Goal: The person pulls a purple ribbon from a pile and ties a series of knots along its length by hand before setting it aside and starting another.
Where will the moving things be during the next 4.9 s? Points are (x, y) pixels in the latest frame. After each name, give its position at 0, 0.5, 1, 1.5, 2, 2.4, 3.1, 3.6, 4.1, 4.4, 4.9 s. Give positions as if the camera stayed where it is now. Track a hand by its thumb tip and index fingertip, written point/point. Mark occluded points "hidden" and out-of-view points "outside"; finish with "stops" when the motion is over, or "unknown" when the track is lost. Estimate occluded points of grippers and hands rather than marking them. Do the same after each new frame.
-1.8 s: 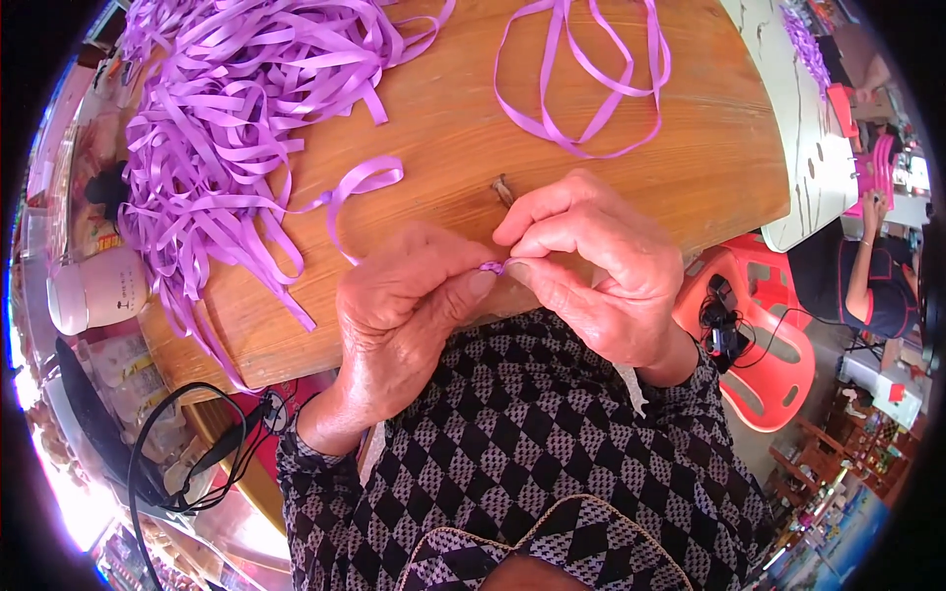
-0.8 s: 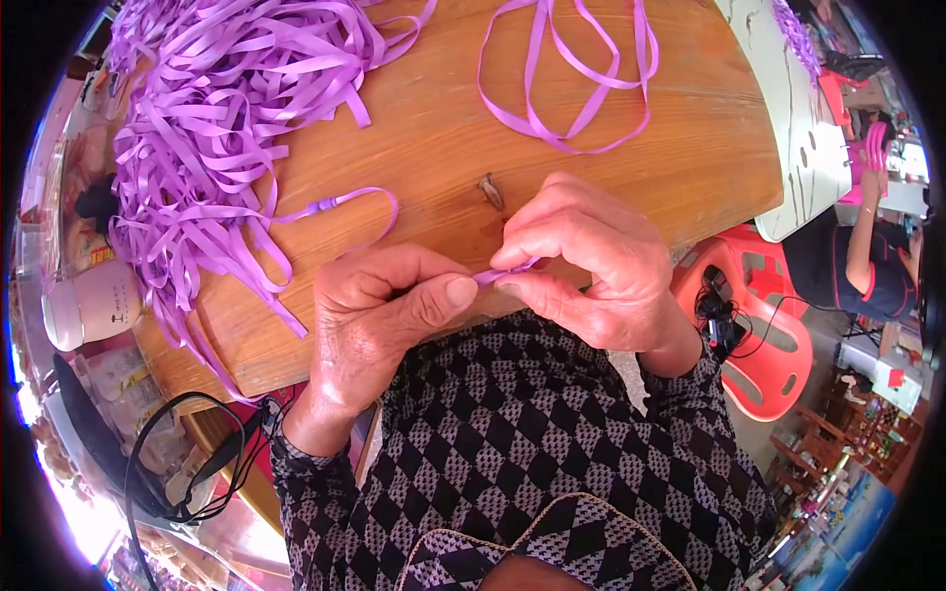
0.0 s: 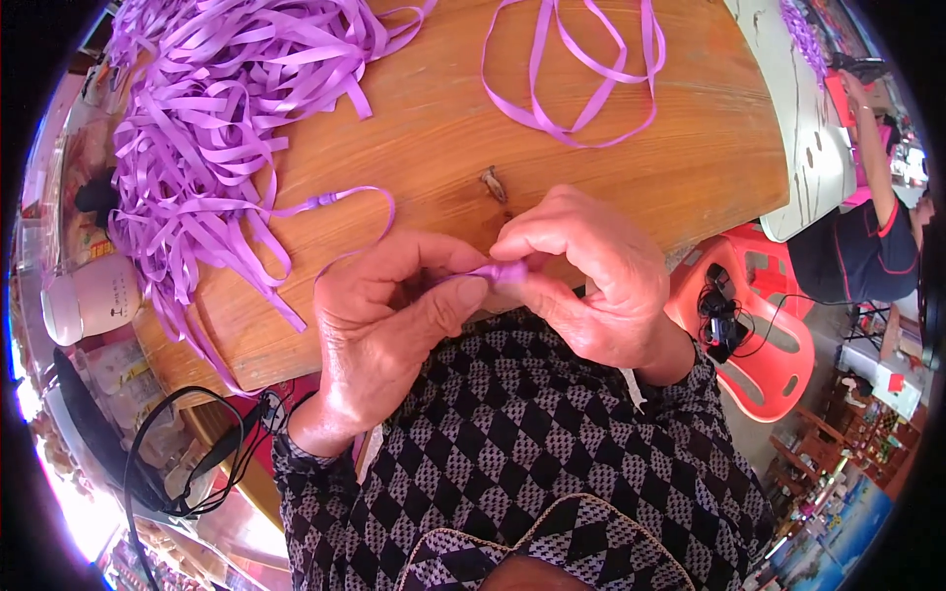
purple ribbon with clasp: (390, 214) (389, 218) (390, 217) (390, 220) (387, 208) (376, 246) (349, 249) (333, 247) (340, 254) (341, 257) (341, 263)
left hand: (481, 287)/(476, 265) (469, 273)/(459, 257) (476, 269)/(481, 263) (478, 267)/(485, 265) (473, 260)/(469, 260) (471, 278)/(469, 267) (463, 286)/(463, 277) (458, 268)/(456, 268) (459, 270)/(459, 270) (463, 265)/(467, 267) (468, 276)/(471, 261)
right hand: (501, 278)/(508, 251) (512, 266)/(520, 253) (515, 258)/(513, 257) (508, 261)/(513, 265) (514, 260)/(509, 246) (520, 267)/(512, 250) (509, 287)/(507, 273) (508, 270)/(500, 257) (491, 258)/(492, 256) (500, 254)/(506, 257) (500, 255)/(508, 255)

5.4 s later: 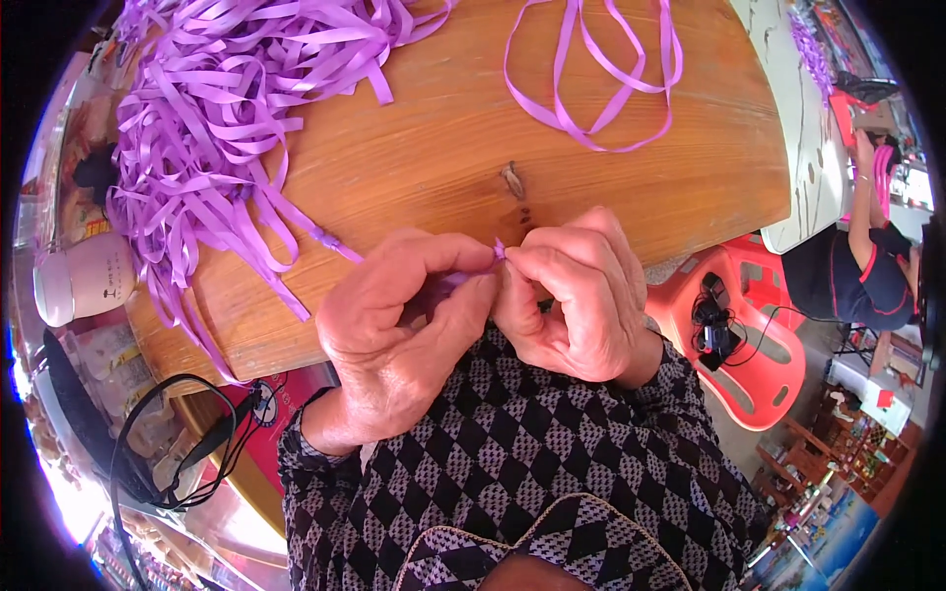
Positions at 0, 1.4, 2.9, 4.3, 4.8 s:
purple ribbon with clasp: (352, 256) (421, 360) (427, 366) (457, 281) (505, 287)
left hand: (478, 283)/(473, 257) (487, 276)/(483, 267) (481, 277)/(484, 267) (498, 282)/(491, 278) (486, 294)/(477, 293)
right hand: (519, 245)/(530, 247) (504, 293)/(513, 276) (531, 274)/(534, 247) (521, 302)/(532, 279) (551, 307)/(555, 241)

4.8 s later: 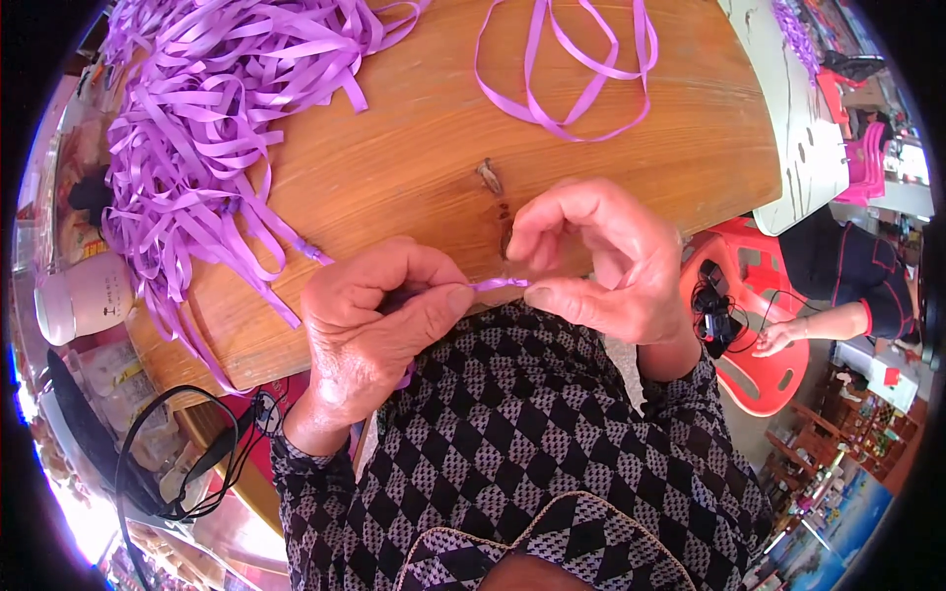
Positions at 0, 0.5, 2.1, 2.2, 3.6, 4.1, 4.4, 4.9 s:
purple ribbon with clasp: (485, 284) (508, 318) (499, 231) (501, 230) (474, 120) (468, 177) (492, 173) (509, 164)
left hand: (466, 292)/(457, 292) (482, 321)/(471, 317) (484, 237)/(478, 237) (488, 232)/(485, 233) (111, 251)/(115, 248) (192, 218)/(186, 195) (437, 229)/(437, 193) (474, 241)/(465, 206)
right hand: (532, 301)/(532, 234) (532, 334)/(553, 312) (508, 255)/(509, 204) (506, 254)/(507, 207) (786, 156)/(775, 141) (708, 135)/(695, 106) (532, 223)/(527, 195) (514, 221)/(509, 207)

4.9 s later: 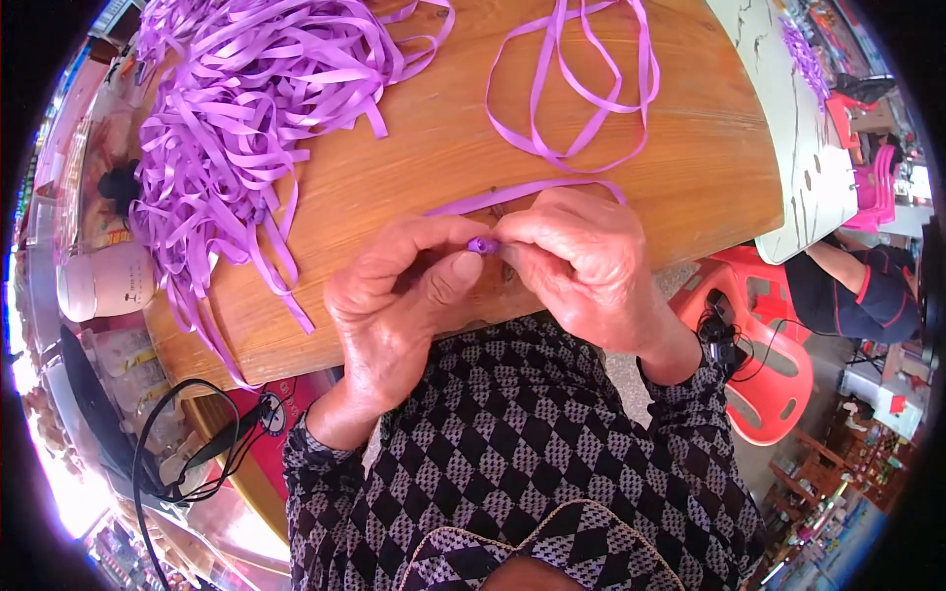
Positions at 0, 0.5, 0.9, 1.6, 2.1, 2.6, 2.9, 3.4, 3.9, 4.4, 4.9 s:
purple ribbon with clasp: (510, 194) (510, 193) (503, 194) (499, 195) (495, 202) (484, 209) (482, 209) (476, 210) stops
left hand: (475, 261)/(470, 230) (476, 263)/(472, 238) (468, 245)/(469, 232) (482, 254)/(475, 245) (462, 250)/(466, 231) (461, 276)/(474, 251) (466, 287)/(471, 272) (471, 292)/(470, 273) stops
right hand: (513, 245)/(509, 233) (503, 266)/(510, 263) (495, 264)/(501, 251) (500, 282)/(505, 245) (493, 280)/(496, 247) (503, 281)/(508, 243) (501, 293)/(498, 255) (497, 300)/(497, 260) (491, 307)/(487, 263) (498, 288)/(496, 255) (497, 288)/(506, 271)

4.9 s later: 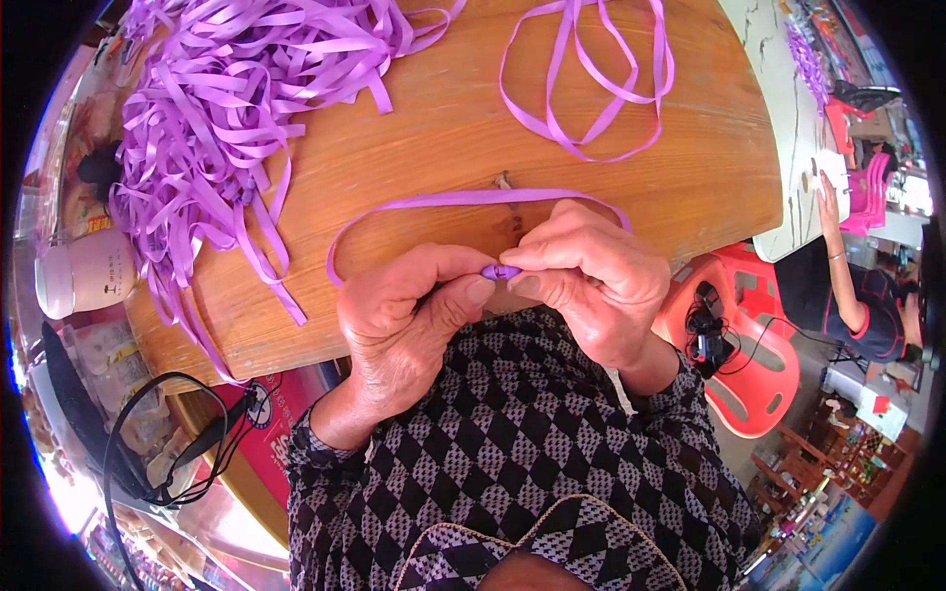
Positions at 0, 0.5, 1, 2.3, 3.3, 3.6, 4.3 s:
purple ribbon with clasp: (485, 197) (485, 197) (487, 196) (488, 195) (563, 103) (579, 86) hidden
bunch of purple ribbon loops: (588, 81) (588, 81) (588, 81) (588, 81) (588, 81) (589, 55) (853, 137)
left hand: (487, 284)/(483, 268) (489, 287)/(486, 273) (498, 291)/(494, 283) (484, 283)/(485, 276) (409, 228)/(369, 143) (417, 230)/(378, 162) (423, 211)/(395, 156)
right hand: (512, 279)/(523, 261) (509, 293)/(517, 261) (518, 286)/(521, 273) (512, 292)/(520, 273) (661, 13)/(655, 11) (578, 2)/outside (890, 129)/(890, 123)

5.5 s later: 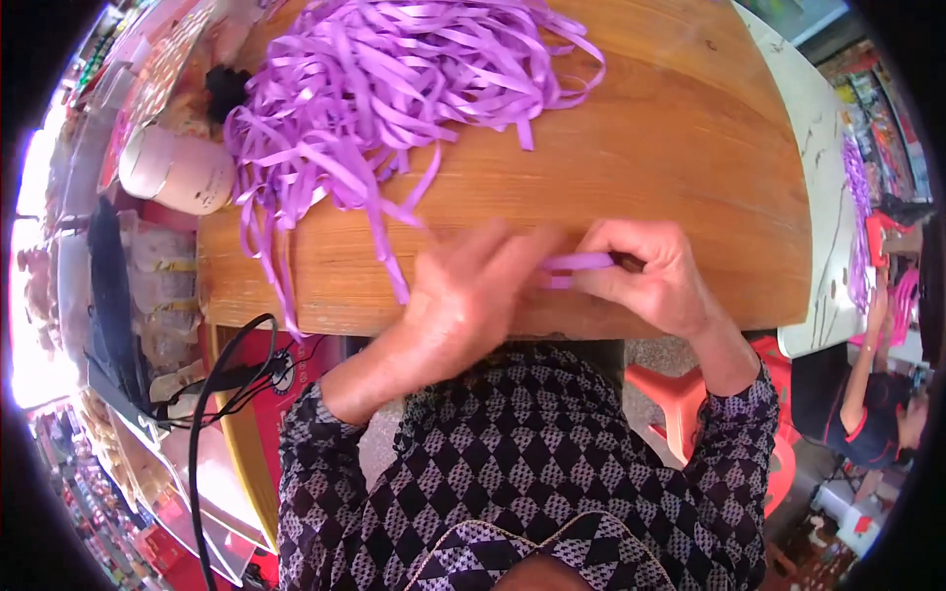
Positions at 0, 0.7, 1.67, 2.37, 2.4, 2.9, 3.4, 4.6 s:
purple ribbon with clasp: (569, 263) (539, 230) (447, 304) (442, 297) (442, 296) (437, 294) (446, 301) (525, 245)
left hand: (529, 273)/(547, 241) (525, 229)/(516, 229) (586, 288)/(588, 266) (578, 271)/(581, 251) (574, 270)/(576, 251) (583, 251)/(582, 261) (593, 249)/(596, 253) (493, 171)/(491, 133)
right hand: (582, 281)/(580, 276) (686, 230)/(687, 224) (607, 260)/(606, 251) (609, 261)/(596, 263) (607, 264)/(594, 265) (593, 267)/(590, 249) (603, 269)/(616, 258) (612, 293)/(620, 290)

